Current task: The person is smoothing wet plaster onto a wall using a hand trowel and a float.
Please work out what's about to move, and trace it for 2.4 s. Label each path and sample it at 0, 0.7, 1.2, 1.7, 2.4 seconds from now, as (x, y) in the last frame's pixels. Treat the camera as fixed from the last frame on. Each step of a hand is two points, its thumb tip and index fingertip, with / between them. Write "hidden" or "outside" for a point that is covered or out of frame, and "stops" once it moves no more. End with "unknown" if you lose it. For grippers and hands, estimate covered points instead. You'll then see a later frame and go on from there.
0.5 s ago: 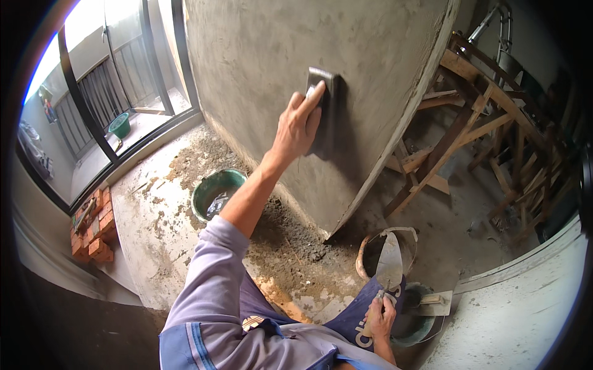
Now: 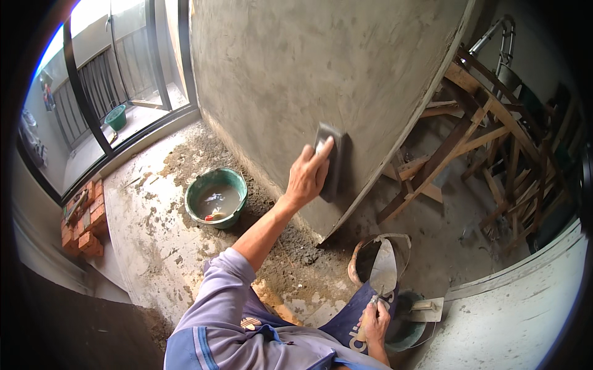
dark rectangular sponge float: (331, 160) (309, 128) (347, 139) (327, 131) (298, 119)
left hand: (324, 148)/(328, 125) (309, 126)/(307, 100) (334, 138)/(339, 113) (326, 133)/(329, 108) (299, 117)/(295, 91)

